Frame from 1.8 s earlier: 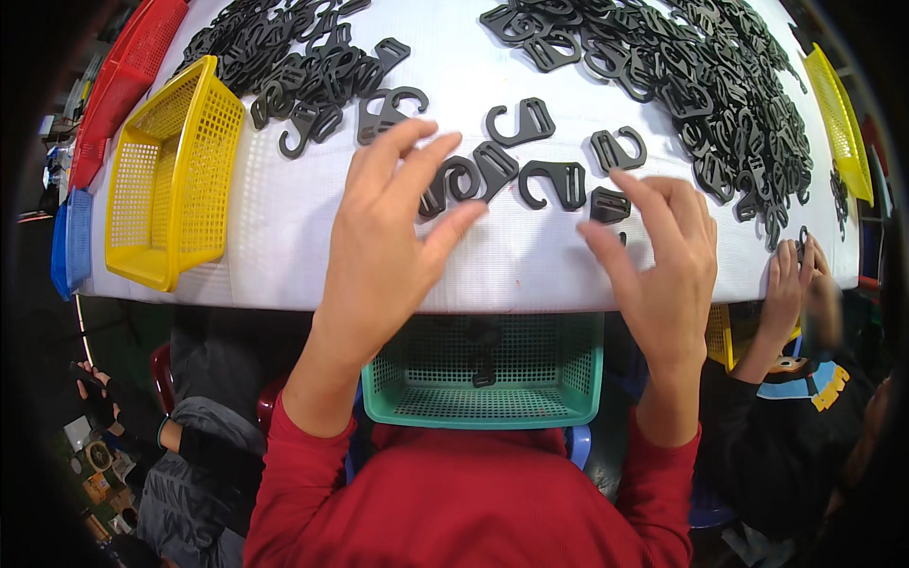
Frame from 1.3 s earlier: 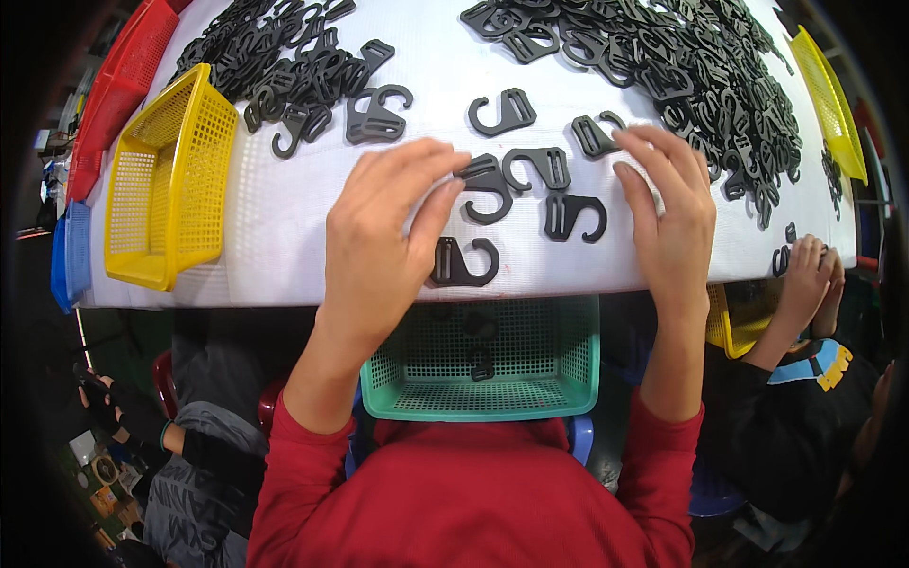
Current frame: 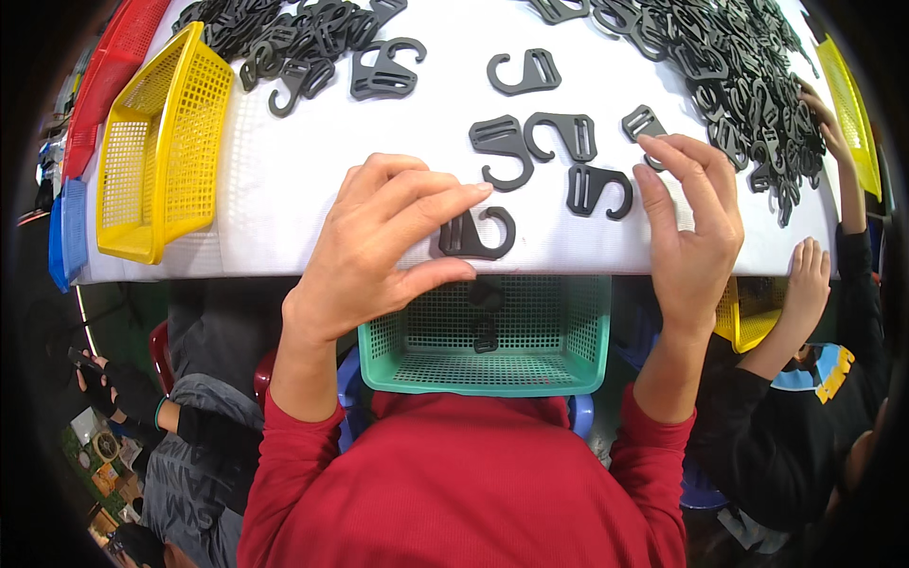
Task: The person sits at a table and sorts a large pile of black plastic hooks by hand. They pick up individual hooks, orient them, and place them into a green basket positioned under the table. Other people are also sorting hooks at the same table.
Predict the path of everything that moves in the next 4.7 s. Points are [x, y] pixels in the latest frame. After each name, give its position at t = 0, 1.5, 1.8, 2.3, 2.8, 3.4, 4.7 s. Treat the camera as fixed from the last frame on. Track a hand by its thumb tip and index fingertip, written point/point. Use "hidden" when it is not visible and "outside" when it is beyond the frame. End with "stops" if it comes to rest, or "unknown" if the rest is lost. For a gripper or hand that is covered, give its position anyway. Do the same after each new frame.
black plastic hook: [473, 234] [472, 233] [504, 216] [496, 203] [496, 203] hidden hidden
black plastic hook: [564, 136] [564, 136] [564, 136] [589, 119] hidden hidden hidden
black plastic hook: [525, 71] [525, 71] [525, 71] [525, 71] [493, 65] hidden hidden
left hand: [464, 279]/[480, 187] [460, 257]/[471, 179] [484, 209]/[490, 181] [434, 157]/[447, 121] [410, 179]/[452, 158] [386, 167]/[416, 136] [515, 114]/[510, 78]
right hand: [641, 172]/[650, 144] [591, 219]/[612, 171] [616, 152]/[630, 119] [602, 115]/[603, 96] [489, 178]/[496, 91] [578, 301]/[592, 245] [629, 139]/[612, 98]

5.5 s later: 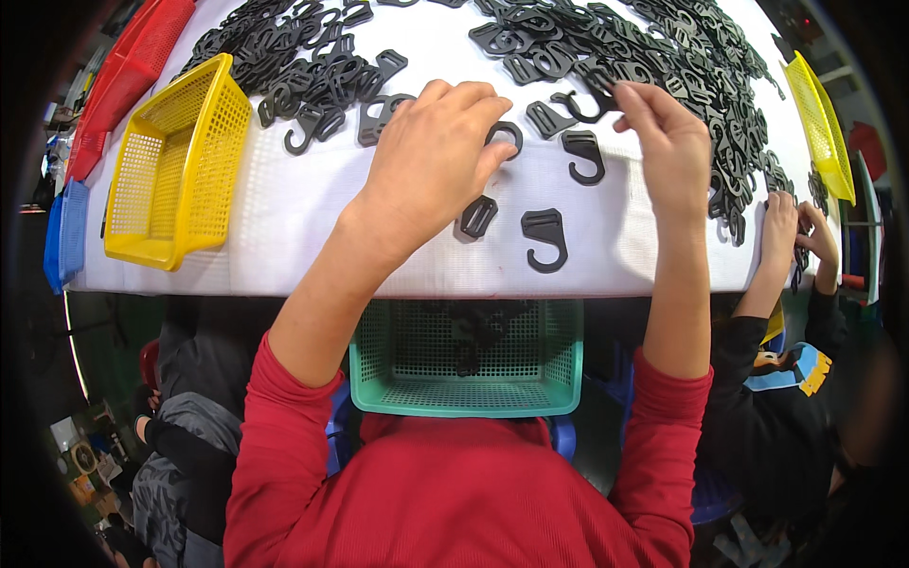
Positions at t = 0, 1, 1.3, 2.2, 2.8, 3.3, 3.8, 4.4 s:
black plastic hook: [543, 237] [543, 237] [543, 237] [547, 267] hidden hidden hidden hidden
black plastic hook: [504, 139] [507, 144] [507, 144] [484, 143] hidden hidden hidden hidden
black plastic hook: [548, 119] [548, 119] [548, 119] [530, 117] hidden hidden hidden hidden
black plastic hook: hidden hidden hidden hidden hidden [520, 160] [484, 221] [484, 221]
black plastic hook: hidden hidden hidden hidden hidden hidden [565, 165] [589, 194]
left hand: [505, 150]/[503, 106] [534, 82]/[531, 66] [454, 105]/[466, 82] [422, 156]/[428, 134] [539, 37]/[536, 7] [490, 184]/[502, 149] [492, 155]/[502, 119] [468, 151]/[473, 135]
right hand: [618, 90]/[613, 85] [610, 148]/[608, 122] [592, 178]/[591, 145] [464, 223]/[468, 146] [486, 377]/[473, 328] [579, 193]/[590, 157] [547, 183]/[568, 138] [626, 120]/[625, 121]

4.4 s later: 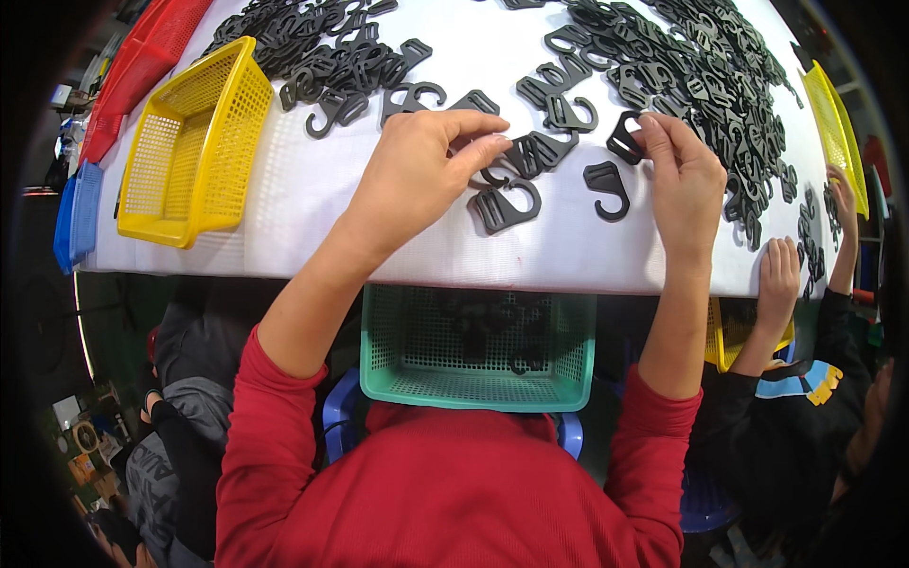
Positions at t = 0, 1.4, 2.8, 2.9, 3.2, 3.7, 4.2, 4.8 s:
black plastic hook: [520, 159] [518, 172] [499, 165] [499, 165] [499, 165] hidden hidden hidden
black plastic hook: [626, 138] [575, 128] [575, 128] [575, 128] [575, 128] hidden hidden hidden
left hand: [487, 141]/[493, 126] [488, 197]/[505, 163] [394, 136]/[433, 103] [388, 138]/[423, 104] [487, 113]/[500, 63] [473, 275]/[508, 219] [467, 210]/[497, 199] [457, 185]/[478, 162]
right hand: [645, 117]/[644, 118] [542, 74]/[542, 53] [611, 171]/[620, 137] [609, 175]/[619, 140] [568, 180]/[592, 127] [522, 326]/[522, 258] [612, 24]/[615, 6] [546, 168]/[527, 133]

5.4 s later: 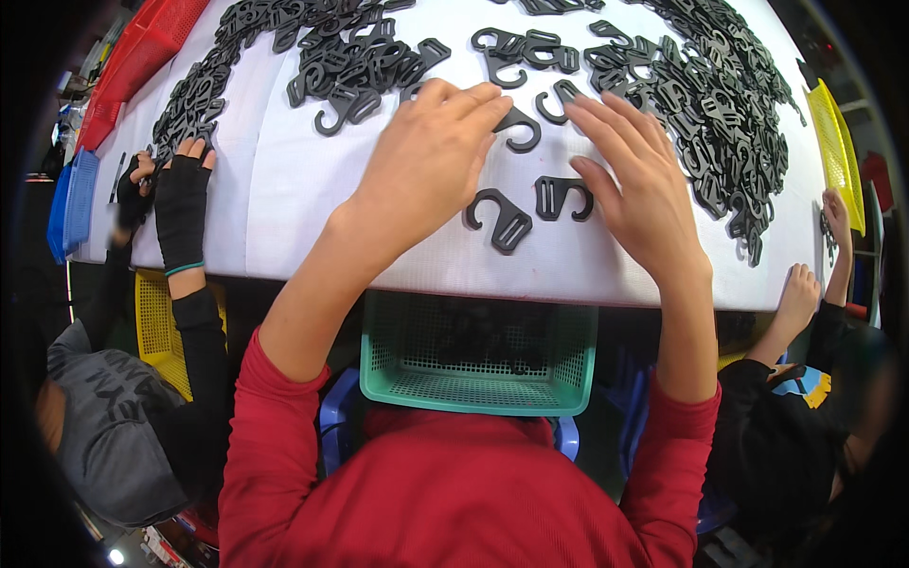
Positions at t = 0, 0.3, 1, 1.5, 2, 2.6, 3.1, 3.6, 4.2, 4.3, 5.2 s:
black plastic hook: [498, 219] [498, 219] [498, 219] [498, 219] [498, 219] [498, 219] [498, 219] [498, 219] [498, 219] [498, 219] [500, 264]
black plastic hook: [517, 128] [500, 190] stops
black plastic hook: [558, 101] [558, 151] stops
black plastic hook: hidden hidden hidden [521, 69] [514, 119] [514, 119] [514, 119] [514, 119] [514, 119] [529, 124] [508, 137]
black plastic hook: hidden hidden hidden [501, 45] [508, 51] [493, 62] [488, 65] stops
left hand: [483, 136]/[504, 110] [488, 149]/[514, 130] [507, 61]/[536, 66] [483, 96]/[509, 100] [509, 59]/[504, 32] [489, 25]/[481, 22] [463, 67]/[478, 36] [467, 73]/[480, 59] [512, 146]/[513, 117] [514, 146]/[507, 125] [473, 298]/[486, 261]
right hand: [575, 163]/[574, 128] [630, 175]/[626, 146] [636, 119]/[644, 105] [606, 108]/[608, 110] [546, 56]/[553, 42] [567, 70]/[571, 51] [578, 57]/[572, 46] [569, 60]/[569, 46] [633, 71]/[630, 51] [651, 127]/[651, 109] [609, 263]/[613, 247]

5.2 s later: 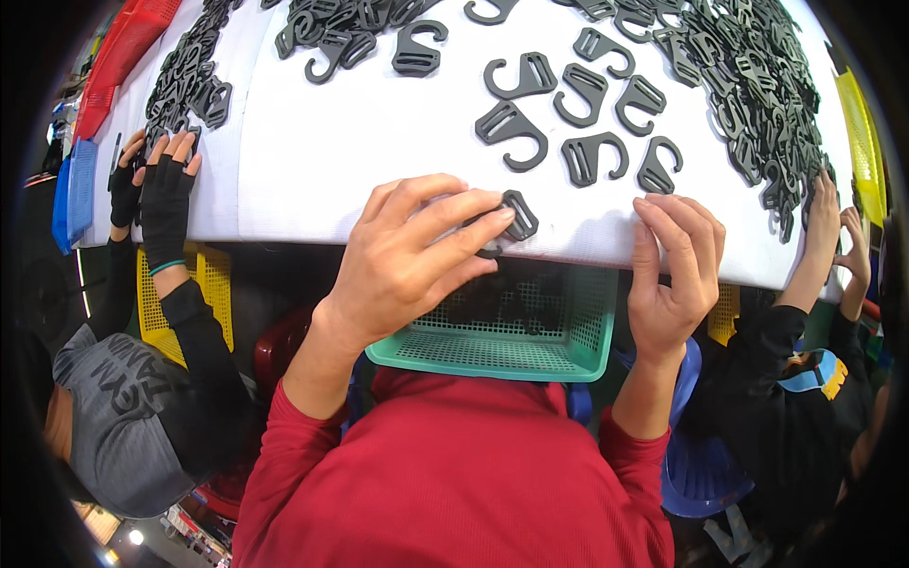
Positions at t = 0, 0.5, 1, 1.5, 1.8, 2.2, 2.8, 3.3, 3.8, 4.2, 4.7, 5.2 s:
black plastic hook: [592, 158] [592, 158] [596, 160] [568, 168] [552, 186] [535, 186] [629, 202] hidden hidden hidden hidden hidden
black plastic hook: [639, 104] [639, 104] [639, 104] [639, 104] [639, 104] [639, 104] [639, 104] [639, 104] [639, 104] [637, 103] [597, 187] [656, 181]
black plastic hook: [658, 166] [613, 224] [610, 232] [610, 232] [610, 232] [610, 232] [610, 232] hidden hidden hidden hidden hidden
black plastic hook: [521, 75] [521, 75] [521, 75] [521, 75] [521, 75] [521, 75] [521, 75] [521, 75] [521, 75] [550, 81] [538, 121] [539, 121]
left hand: [483, 255]/[498, 213] [453, 147]/[481, 108] [459, 152]/[480, 119] [554, 179]/[562, 118] [558, 179]/[555, 158] [512, 126]/[557, 152] [392, 113]/[408, 31] [344, 123]/[283, 56] [450, 123]/[498, 80] [496, 127]/[550, 98] [460, 115]/[518, 95] [482, 117]/[522, 66]
right hand: [637, 221]/[642, 204] [630, 219]/[635, 195] [612, 181]/[608, 132] [596, 170]/[578, 135] [590, 185]/[578, 129] [574, 182]/[585, 125] [650, 190]/[652, 177] [544, 186]/[550, 143] [523, 328]/[528, 300] [641, 145]/[646, 111] [593, 212]/[614, 159] [657, 99]/[657, 74]

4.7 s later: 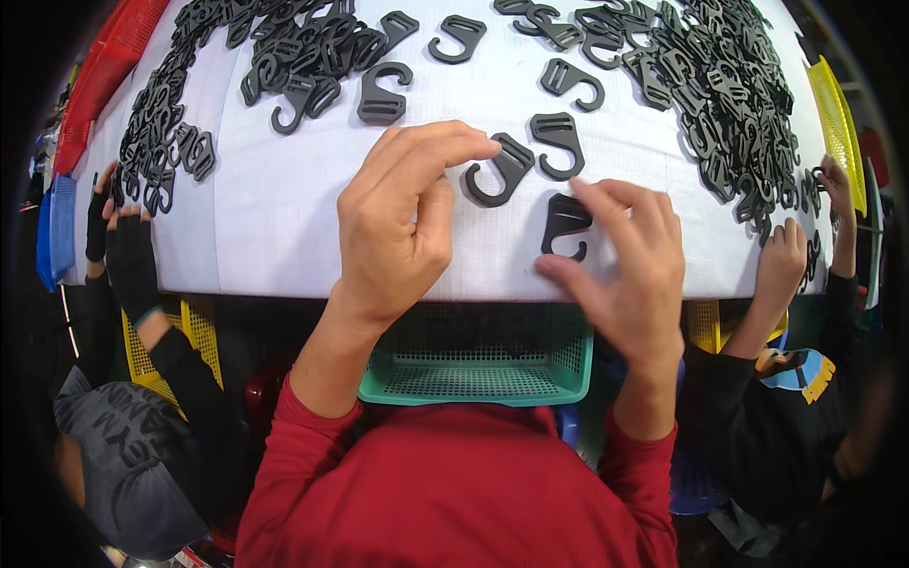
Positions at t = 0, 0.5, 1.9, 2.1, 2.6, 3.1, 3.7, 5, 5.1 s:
black plastic hook: [565, 226] [625, 217] hidden hidden hidden hidden hidden hidden hidden
black plastic hook: hidden hidden hidden hidden hidden [524, 162] [574, 198] [590, 220] [590, 220]
black plastic hook: hidden hidden hidden hidden hidden [444, 125] [443, 129] [462, 201] [462, 201]
left hand: [421, 168]/[479, 144] [444, 167]/[483, 112] [349, 184]/[378, 137] [366, 167]/[407, 126] [398, 170]/[447, 141] [402, 191]/[437, 162] [412, 188]/[431, 148] [501, 111]/[502, 94] [498, 94]/[497, 69]
right hand: [562, 250]/[582, 197] [625, 131]/[625, 104] [508, 327]/[481, 272] [519, 413]/[492, 380] [529, 61]/[541, 7] [580, 202]/[578, 175] [591, 225]/[604, 180] [601, 132]/[603, 101] [587, 128]/[584, 96]

